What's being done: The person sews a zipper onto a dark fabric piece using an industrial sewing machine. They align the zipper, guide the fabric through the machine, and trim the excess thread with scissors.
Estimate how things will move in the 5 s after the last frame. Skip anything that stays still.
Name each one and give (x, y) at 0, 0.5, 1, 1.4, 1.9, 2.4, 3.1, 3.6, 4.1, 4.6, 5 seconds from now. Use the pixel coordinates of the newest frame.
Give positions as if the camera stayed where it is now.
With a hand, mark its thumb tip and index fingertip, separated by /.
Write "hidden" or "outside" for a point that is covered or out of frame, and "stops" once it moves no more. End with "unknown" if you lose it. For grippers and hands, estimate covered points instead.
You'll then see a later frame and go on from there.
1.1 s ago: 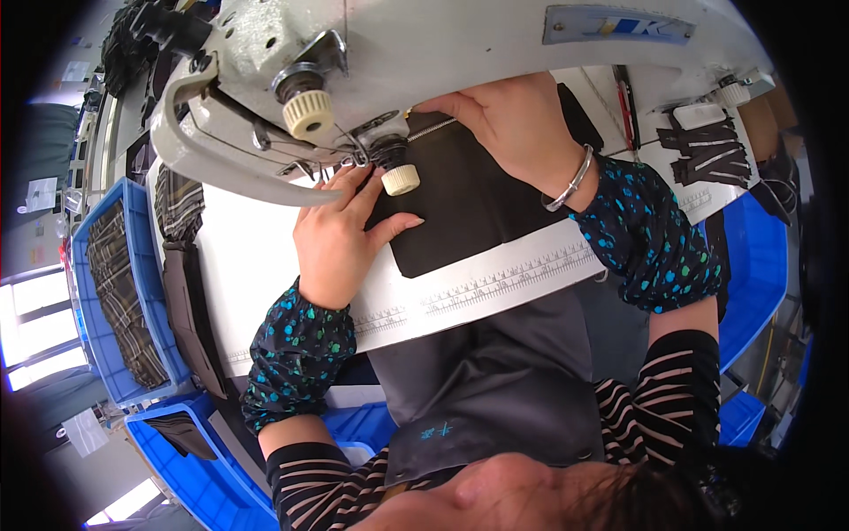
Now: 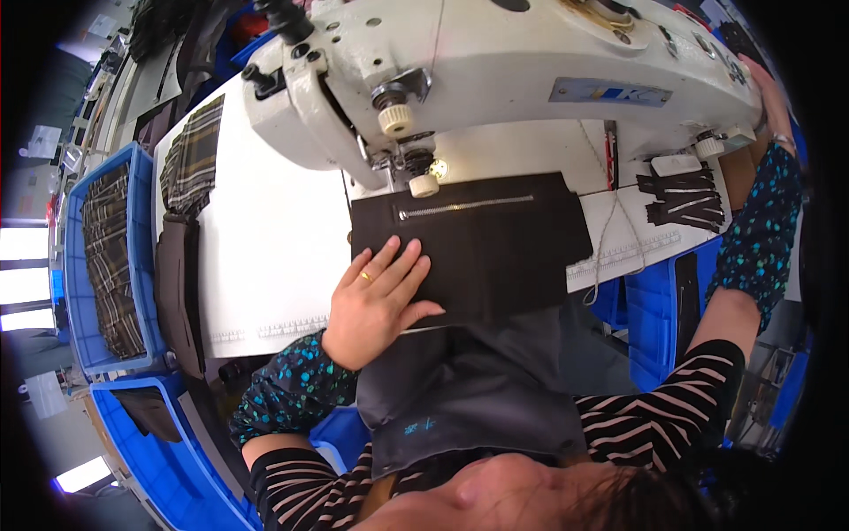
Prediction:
dark fabric piece with zipper: (471, 248) (467, 292) (464, 294) (467, 286) (462, 293) (459, 296) (468, 290) (463, 278) (453, 293) (468, 313) (502, 331)
red-handled thread snips: (612, 153) (612, 153) (612, 153) (604, 136) (499, 204) (423, 210) (608, 142) (605, 126) (600, 133) stops
left hand: (434, 310)/(423, 260) (428, 342)/(419, 308) (416, 332)/(415, 312) (417, 327)/(416, 309) (420, 326)/(421, 308) (424, 328)/(425, 311) (418, 324)/(423, 308) (405, 312)/(409, 297) (408, 316)/(413, 302) (397, 316)/(363, 257) (405, 294)/(410, 291)

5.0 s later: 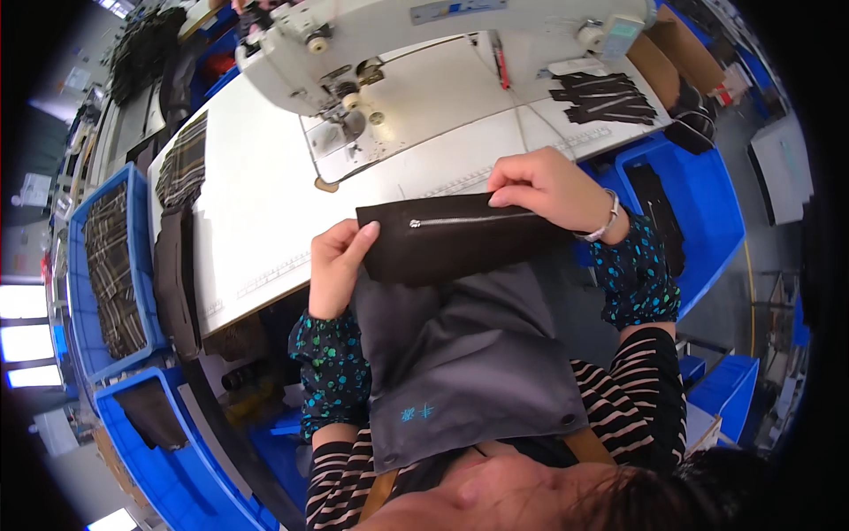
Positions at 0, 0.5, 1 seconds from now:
dark fabric piece with zipper: (458, 239) (673, 207) hidden
left hand: (367, 228)/(373, 229) (342, 222)/(346, 225) (342, 224)/(346, 229)
right hand: (494, 201)/(497, 193) (704, 211)/(708, 210) (637, 121)/(633, 110)

